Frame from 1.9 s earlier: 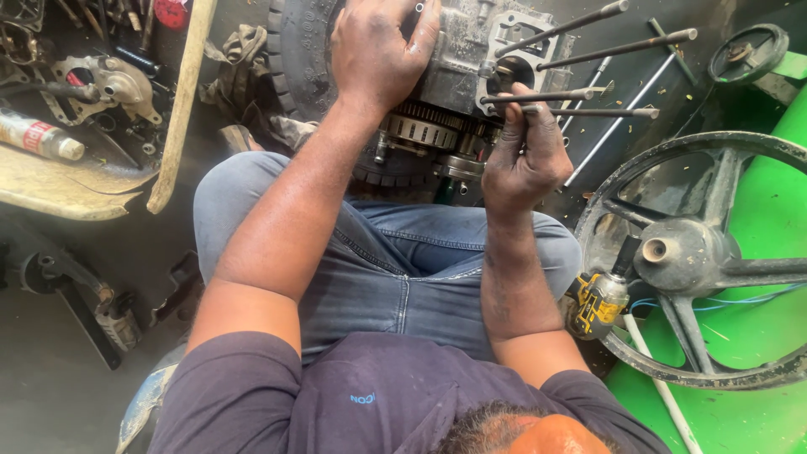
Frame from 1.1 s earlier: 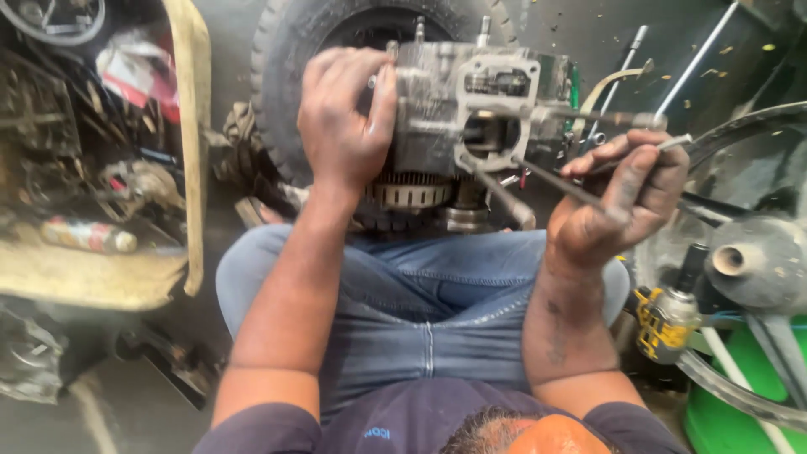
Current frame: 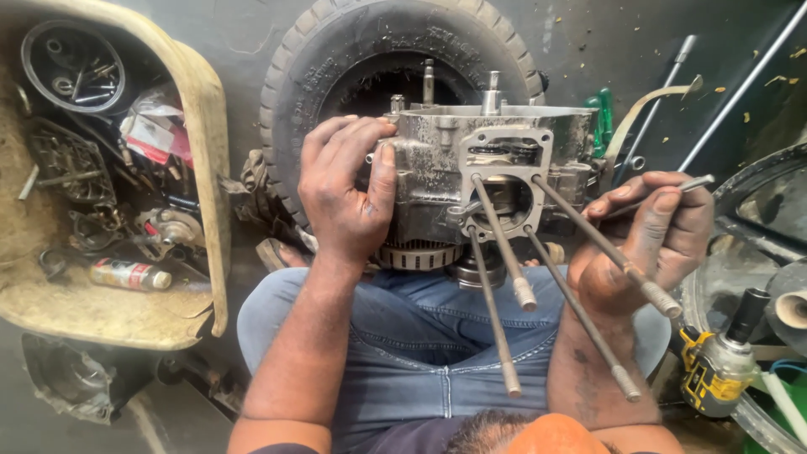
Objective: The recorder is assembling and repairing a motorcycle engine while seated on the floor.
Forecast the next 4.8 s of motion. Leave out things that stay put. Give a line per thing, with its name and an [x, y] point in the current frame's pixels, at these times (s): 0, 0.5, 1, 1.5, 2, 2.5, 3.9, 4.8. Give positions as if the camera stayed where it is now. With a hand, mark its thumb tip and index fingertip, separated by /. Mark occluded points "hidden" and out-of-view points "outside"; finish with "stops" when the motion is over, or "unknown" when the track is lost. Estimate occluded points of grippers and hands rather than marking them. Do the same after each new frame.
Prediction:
thin steel rod tool: [656, 197] [650, 186] [674, 186] [701, 186] [724, 177] [695, 169] hidden [678, 260]
dirty grey rag: [256, 192] [256, 192] [256, 192] [321, 225] [343, 217] [366, 209] [365, 220] [146, 135]
left hand: [384, 151]/[387, 134] [382, 150]/[387, 130] [334, 195]/[316, 177] [341, 252]/[329, 236] [473, 228]/[479, 206] [385, 205]/[376, 205] [372, 257]/[262, 208] [204, 219]/[186, 202]
right hand: [674, 195]/[646, 195] [660, 191]/[636, 189] [749, 203]/[717, 195] [702, 181]/[673, 172] [717, 183]/[691, 177] [687, 179]/[661, 173] [421, 333]/[426, 309] [642, 275]/[622, 264]

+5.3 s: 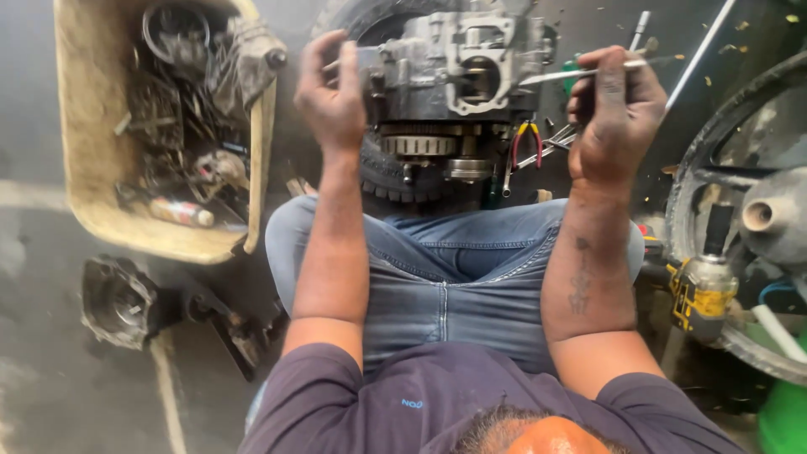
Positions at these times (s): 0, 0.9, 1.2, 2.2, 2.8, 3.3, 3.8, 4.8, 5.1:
thin steel rod tool: [586, 72] [523, 128] [540, 114] [507, 110] [502, 111] stops
left hand: [343, 48]/[338, 35] [441, 87]/[436, 59] [446, 93]/[446, 58] [463, 102]/[455, 63] [465, 82]/[459, 62] [465, 83]/[460, 63] [467, 88]/[461, 71] stops
right hand: [613, 57]/[586, 70] [542, 115]/[526, 121] [543, 100]/[531, 112] [525, 85]/[506, 109] stops

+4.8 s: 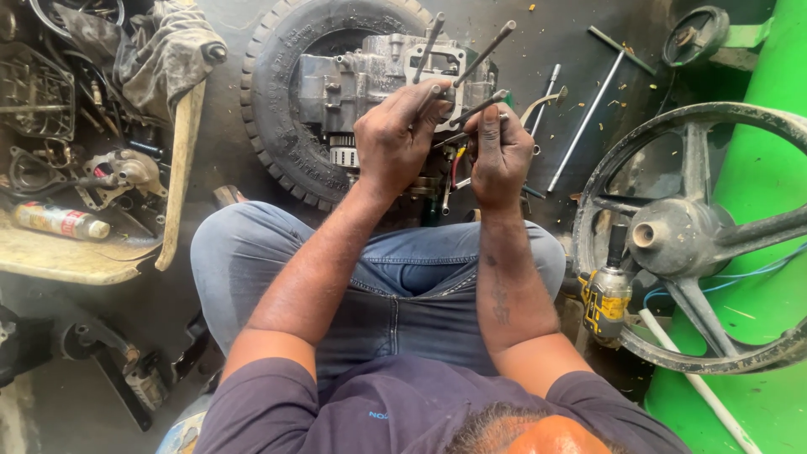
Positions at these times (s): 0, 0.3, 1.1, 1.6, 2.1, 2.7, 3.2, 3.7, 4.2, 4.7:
left hand: [448, 101]/[445, 80] [450, 103]/[447, 82] [447, 101]/[446, 81] [451, 102]/[447, 81] [449, 99]/[443, 76] [447, 100]/[430, 72] [447, 101]/[431, 76] [446, 91]/[423, 66] stops
right hand: [493, 110]/[470, 129] [493, 109]/[471, 126] [493, 110]/[471, 127] [492, 110]/[470, 128] [491, 110]/[469, 128] [489, 106]/[467, 127] [489, 107]/[468, 126] [488, 95]/[467, 115] [489, 92]/[467, 114] [493, 99]/[471, 119]

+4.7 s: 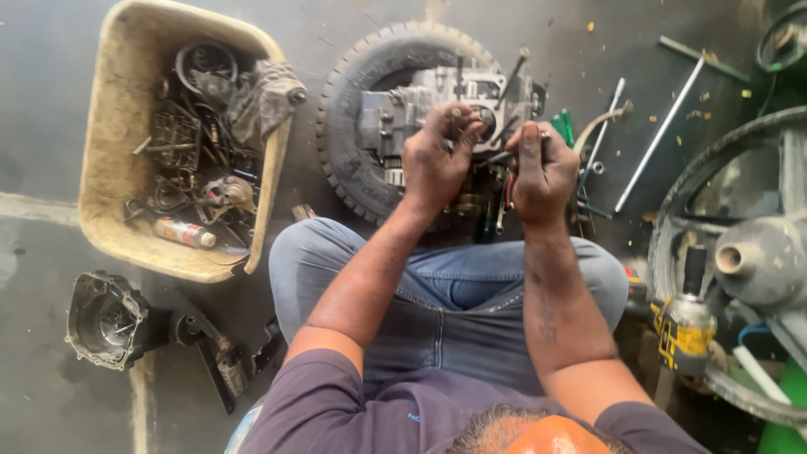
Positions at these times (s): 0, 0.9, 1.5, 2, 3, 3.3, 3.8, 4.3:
thin steel rod tool: [511, 153] [526, 159] [503, 159] [498, 163] [486, 162] [481, 159] [486, 150] hidden
left hand: [481, 125]/[467, 106] [475, 147]/[477, 111] [478, 155]/[478, 110] [471, 150]/[468, 113] [467, 150]/[476, 113] [462, 151]/[482, 106] [480, 156]/[492, 103] [497, 160]/[495, 107]
right hand: [531, 127]/[513, 147] [543, 153]/[526, 154] [495, 155]/[499, 146] [490, 157]/[495, 149] [478, 178]/[486, 143] [473, 202]/[479, 142] [485, 161]/[486, 128] [492, 162]/[482, 129]

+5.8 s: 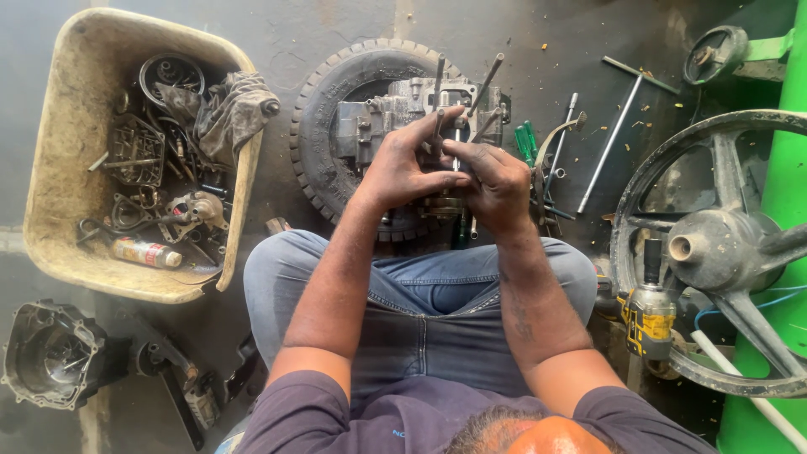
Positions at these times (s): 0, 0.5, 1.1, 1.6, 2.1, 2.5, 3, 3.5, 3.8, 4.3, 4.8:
thin steel rod tool: [456, 154] [442, 165] [556, 133] [578, 142] hidden hidden hidden hidden hidden hidden hidden
round metal crankshaft rotor: [443, 206] [443, 206] [443, 206] [443, 206] [443, 206] [443, 206] [459, 224] stops
left hand: [467, 182]/[459, 103] [443, 142]/[452, 97] [418, 164]/[414, 123] [385, 122]/[386, 112] [377, 121]/[377, 109] [383, 121]/[377, 113] [381, 123]/[374, 114] [381, 125]/[376, 124] [382, 127]/[376, 126] [381, 131]/[373, 130] [378, 133]/[371, 147]
right hand: [445, 163]/[449, 140] [442, 184]/[441, 173] [573, 123]/[558, 127] [571, 134]/[569, 139] [528, 159]/[543, 158] [512, 179]/[521, 183] [442, 231]/[449, 220] [433, 252]/[445, 218] [445, 245]/[465, 223] [452, 230]/[481, 221] [441, 240]/[448, 215]

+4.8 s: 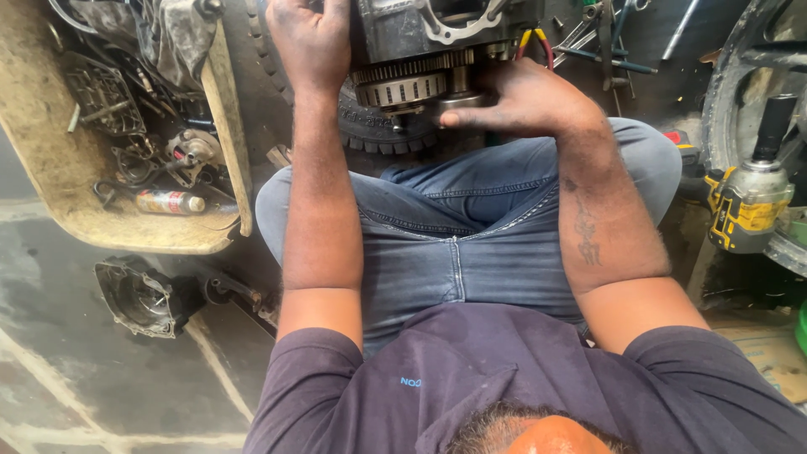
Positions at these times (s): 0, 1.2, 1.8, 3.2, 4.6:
left hand: outside/[337, 1] outside/[336, 34] outside/[337, 33] outside/[339, 30] [340, 3]/[341, 31]
right hand: [450, 119]/[463, 79] [449, 134]/[457, 83] [447, 135]/[462, 83] [454, 129]/[477, 90] [464, 123]/[500, 86]

